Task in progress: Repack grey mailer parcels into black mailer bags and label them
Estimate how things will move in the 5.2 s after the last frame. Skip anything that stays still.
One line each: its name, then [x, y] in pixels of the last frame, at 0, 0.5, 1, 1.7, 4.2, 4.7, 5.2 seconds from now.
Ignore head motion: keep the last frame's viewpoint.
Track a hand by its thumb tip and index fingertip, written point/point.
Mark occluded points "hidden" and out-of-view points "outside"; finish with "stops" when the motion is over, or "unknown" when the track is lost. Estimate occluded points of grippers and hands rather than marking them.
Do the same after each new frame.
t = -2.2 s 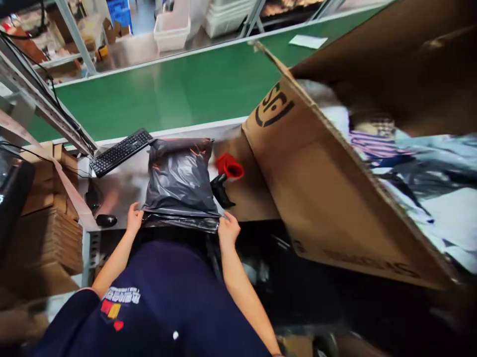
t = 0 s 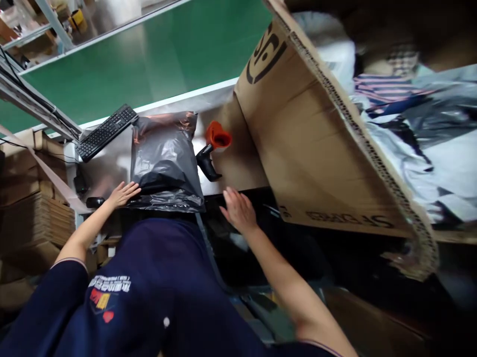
black mailer bag: [167, 162] [164, 155] [164, 147] [160, 152] [149, 119] stops
left hand: [126, 195]/[139, 190] [131, 195]/[140, 186] [127, 165]/[130, 173] [125, 169]/[128, 169] outside outside [126, 125]/[130, 131]
right hand: [223, 206]/[220, 195] [199, 190]/[190, 185] unknown

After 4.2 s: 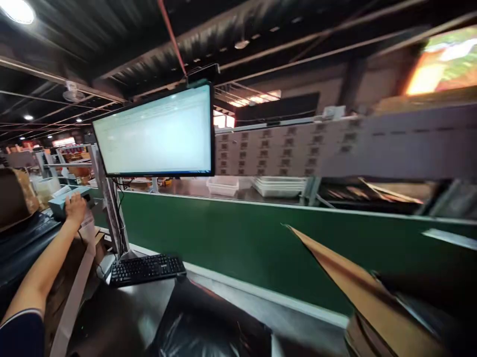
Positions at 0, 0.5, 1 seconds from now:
left hand: [82, 201]/[82, 200] [85, 205]/[90, 202] [167, 298]/[167, 304]

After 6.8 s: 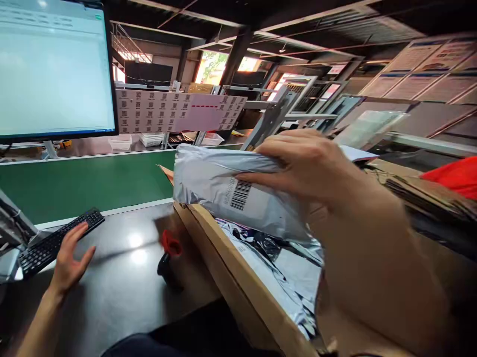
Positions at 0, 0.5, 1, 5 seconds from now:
small grey mailer parcel: [238, 193] [99, 255] [100, 264] [101, 261]
left hand: [95, 247]/[86, 225] [70, 272]/[80, 269] [85, 306]/[88, 294] outside
right hand: [235, 173]/[244, 164] [101, 216]/[108, 203] [99, 281]/[104, 262] [151, 323]/[152, 318]

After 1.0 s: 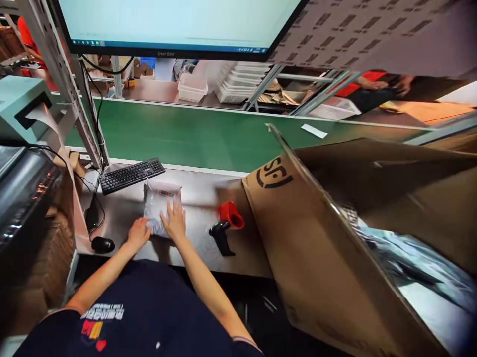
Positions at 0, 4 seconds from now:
left hand: [152, 232]/[152, 224] [110, 275]/[108, 265]
right hand: [162, 219]/[167, 206] [208, 267]/[206, 263]

